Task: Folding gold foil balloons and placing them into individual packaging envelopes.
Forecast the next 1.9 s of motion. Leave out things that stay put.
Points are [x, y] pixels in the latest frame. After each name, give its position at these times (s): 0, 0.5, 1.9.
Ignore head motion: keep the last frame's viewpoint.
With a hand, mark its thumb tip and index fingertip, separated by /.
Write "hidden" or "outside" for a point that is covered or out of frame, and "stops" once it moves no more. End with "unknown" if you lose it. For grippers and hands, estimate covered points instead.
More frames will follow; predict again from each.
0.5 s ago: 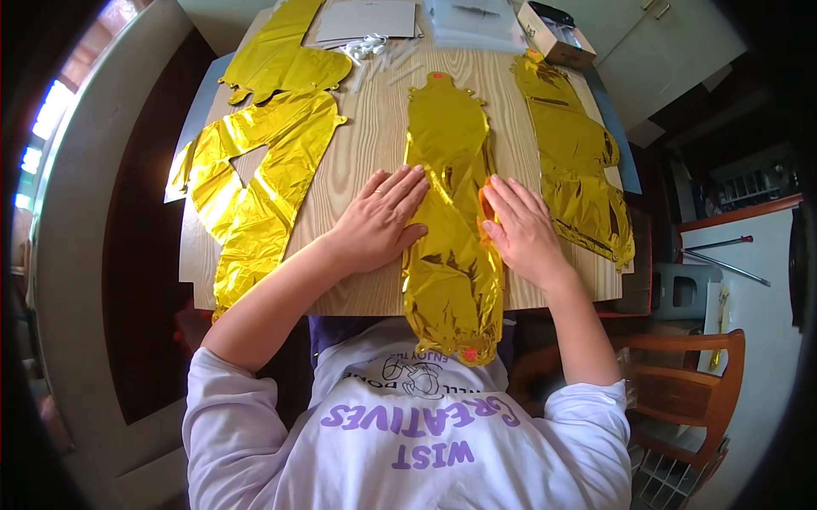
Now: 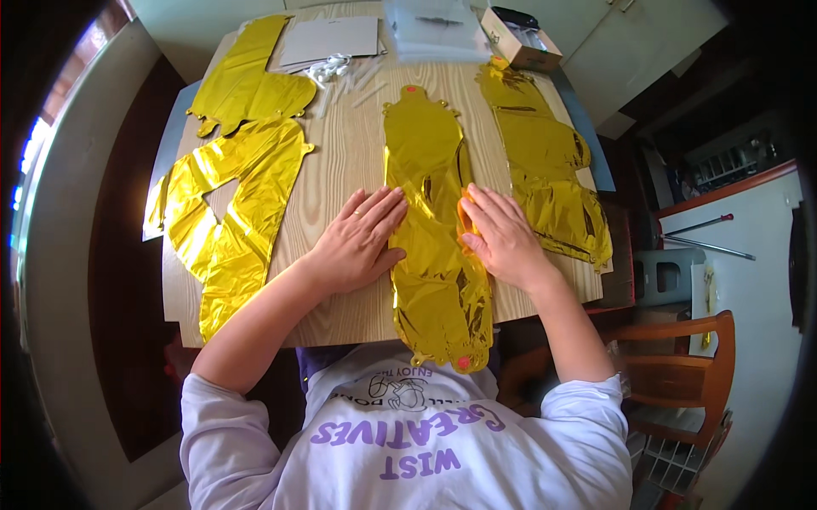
folded gold foil balloon: [434, 229] [434, 219] [434, 200]
white cardboard sheet: [329, 38] [329, 38] [316, 19]
left hand: [397, 252]/[406, 200] [413, 282]/[405, 201] [418, 282]/[411, 207]
right hand: [466, 237]/[468, 199] [465, 199]/[464, 169] [357, 18]/[358, 18]

